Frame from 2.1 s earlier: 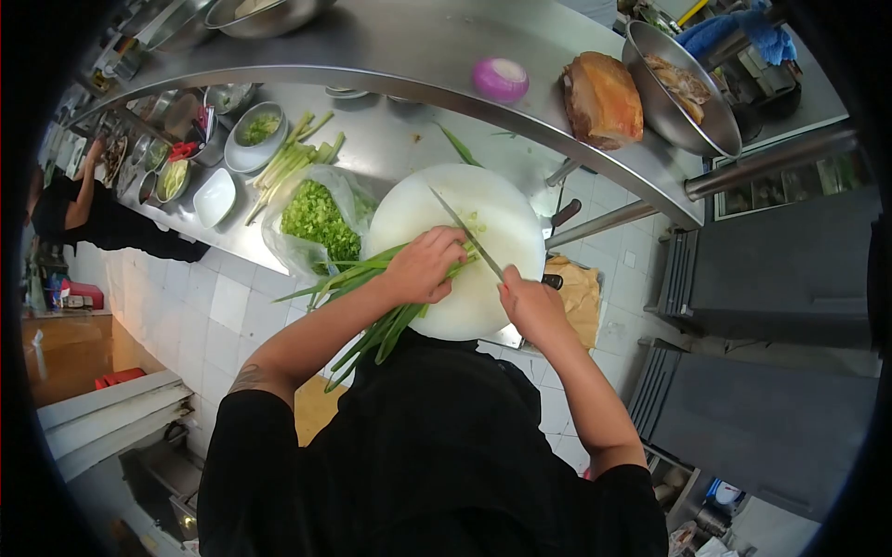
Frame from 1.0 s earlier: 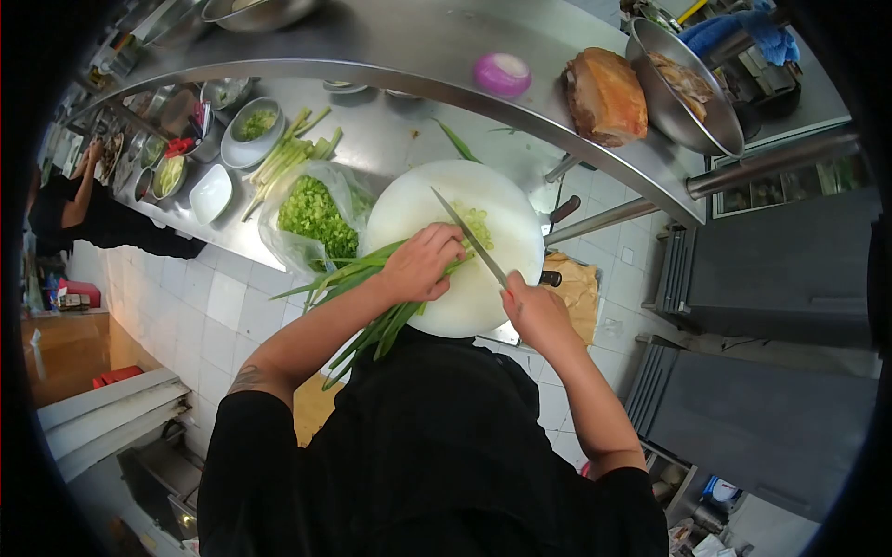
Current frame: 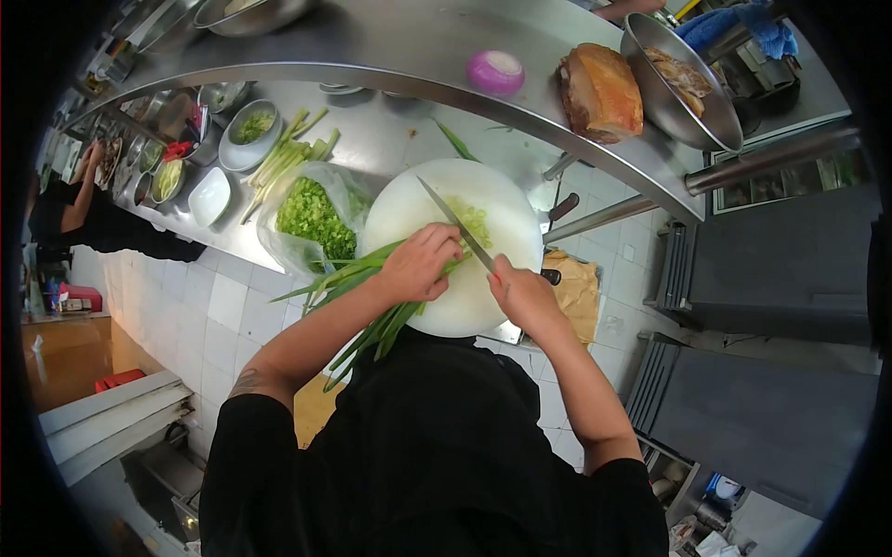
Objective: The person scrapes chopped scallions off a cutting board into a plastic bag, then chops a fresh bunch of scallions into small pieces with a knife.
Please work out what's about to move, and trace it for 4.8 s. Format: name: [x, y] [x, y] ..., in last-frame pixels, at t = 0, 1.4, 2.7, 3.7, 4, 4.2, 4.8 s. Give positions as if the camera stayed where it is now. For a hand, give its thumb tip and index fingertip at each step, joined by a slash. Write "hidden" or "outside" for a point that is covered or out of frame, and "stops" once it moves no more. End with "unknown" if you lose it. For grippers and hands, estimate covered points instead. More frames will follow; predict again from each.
red-handled kitchen knife: [467, 235] [469, 243] [481, 267] [462, 245] [451, 235] [458, 241] [462, 247]
right hand: [492, 278]/[503, 271] [493, 289]/[504, 285] [507, 311]/[517, 305] [490, 288]/[501, 281] [474, 278]/[484, 272] [487, 283]/[497, 278] [489, 291]/[502, 285]

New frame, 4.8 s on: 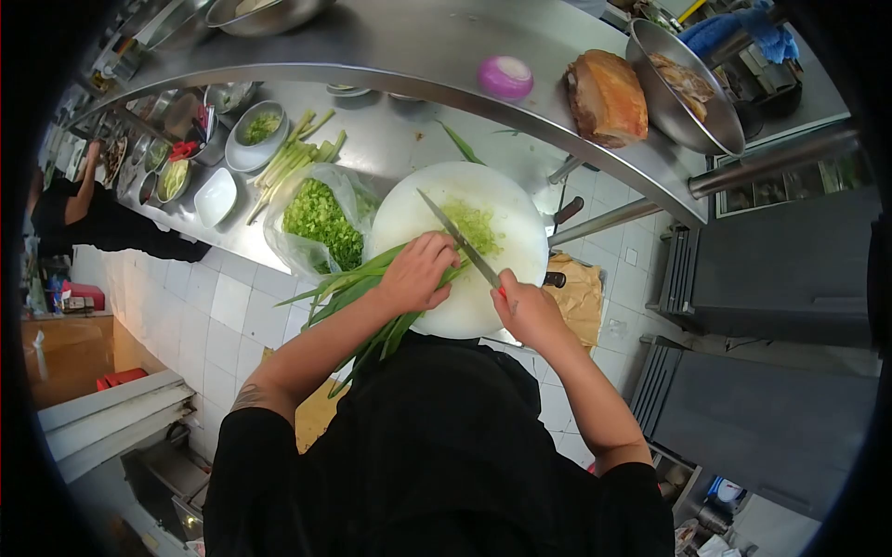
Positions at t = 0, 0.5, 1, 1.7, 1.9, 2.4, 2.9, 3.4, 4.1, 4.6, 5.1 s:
red-handled kitchen knife: [468, 249] [456, 241] [462, 254] [454, 238] [472, 261] [466, 255] [460, 256] [473, 269] [449, 242] [451, 248] [467, 265]
right hand: [496, 293]/[508, 287] [480, 282]/[490, 277] [486, 297]/[496, 292] [476, 279]/[487, 274] [498, 307]/[510, 300] [493, 298]/[505, 295] [484, 297]/[494, 292] [500, 316]/[510, 309] [474, 287]/[484, 280] [474, 291]/[486, 285] [495, 308]/[509, 306]

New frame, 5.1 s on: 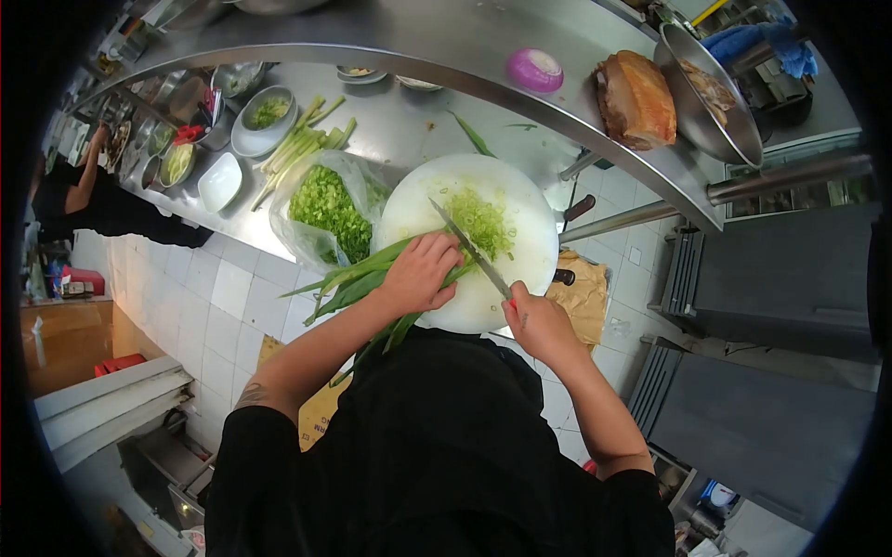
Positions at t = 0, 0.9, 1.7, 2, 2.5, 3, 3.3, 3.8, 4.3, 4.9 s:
red-handled kitchen knife: [479, 259] [481, 266] [453, 233] [474, 261] [463, 248] [485, 258] [479, 257] [476, 271] [460, 250] [465, 260]
right hand: [506, 304]/[520, 303] [508, 312]/[518, 305] [477, 276]/[486, 269] [502, 308]/[514, 302] [485, 290]/[495, 281] [507, 307]/[518, 303] [502, 308]/[513, 307] [504, 321]/[515, 318] [482, 297]/[491, 294] [491, 307]/[501, 303]

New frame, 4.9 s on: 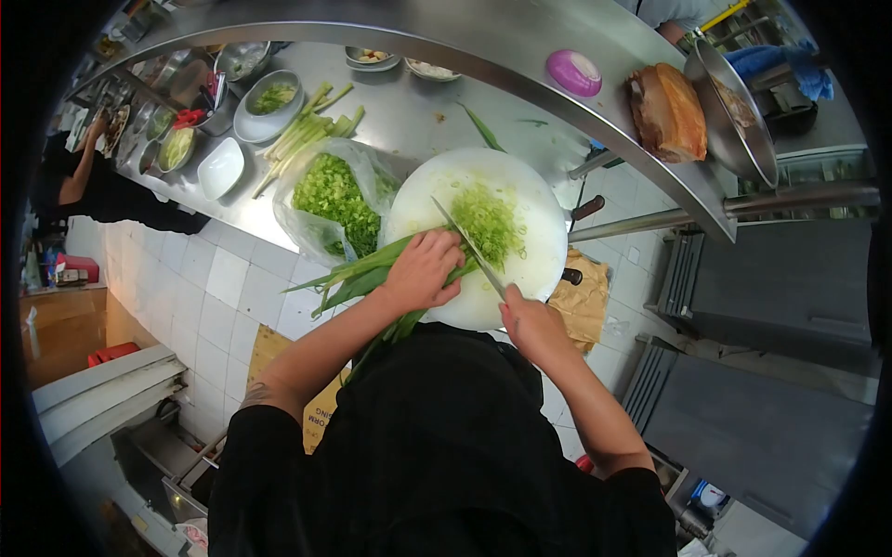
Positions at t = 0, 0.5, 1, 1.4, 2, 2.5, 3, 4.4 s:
red-handled kitchen knife: [477, 256] [485, 263] [455, 230] [484, 264] [462, 233] [482, 264] [456, 238] [489, 257]
right hand: [502, 305]/[512, 301] [515, 314]/[526, 309] [480, 275]/[488, 270] [514, 316]/[526, 310] [488, 279]/[501, 274] [511, 317]/[524, 314] [479, 285]/[489, 279] [508, 304]/[518, 298]

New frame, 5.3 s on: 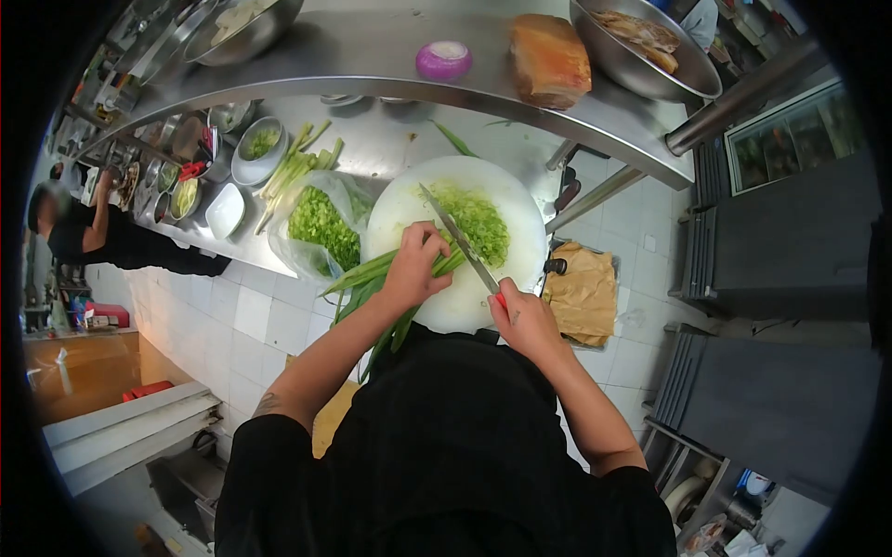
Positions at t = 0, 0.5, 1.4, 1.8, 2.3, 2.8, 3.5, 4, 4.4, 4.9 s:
red-handled kitchen knife: [468, 251] [457, 240] [463, 239] [470, 264] [449, 236] [470, 263] [467, 259] [450, 240] [453, 246] [464, 260]
right hand: [492, 299]/[504, 297] [477, 291]/[490, 288] [482, 289]/[494, 287] [499, 307]/[511, 305] [478, 274]/[486, 270] [504, 307]/[514, 304] [502, 304]/[512, 299] [483, 280]/[492, 274] [487, 288]/[495, 282] [499, 305]/[509, 299]

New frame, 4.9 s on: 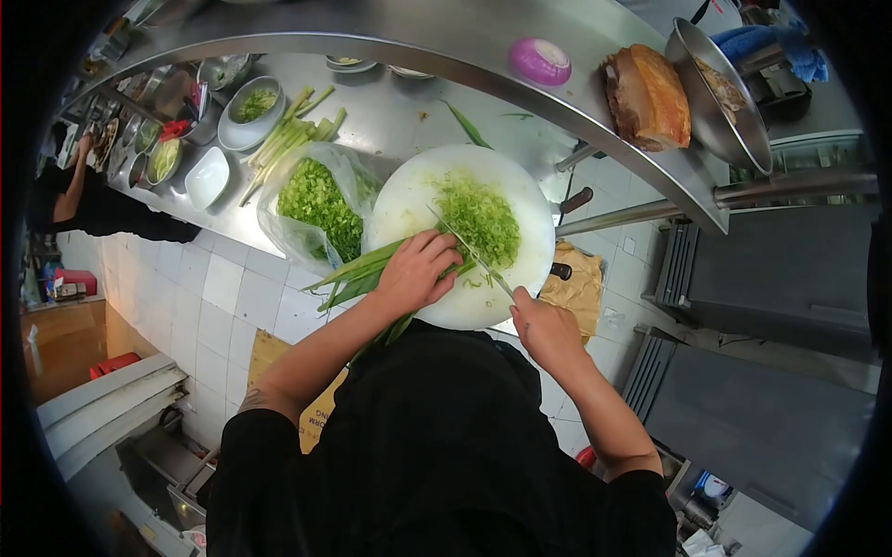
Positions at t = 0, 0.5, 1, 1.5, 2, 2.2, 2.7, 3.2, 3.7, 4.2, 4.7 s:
red-handled kitchen knife: [479, 260] [478, 259] [469, 251] [454, 234] [452, 231] [472, 243] [460, 247] [452, 238] [446, 230] [453, 237] [468, 233]
right hand: [512, 311]/[523, 305] [510, 309]/[518, 303] [497, 296]/[504, 290] [482, 280]/[490, 274] [479, 273]/[489, 269] [498, 288]/[510, 285] [483, 290]/[493, 284] [485, 287]/[492, 279] [476, 278]/[485, 270] [482, 281]/[491, 270] [489, 281]/[503, 277]

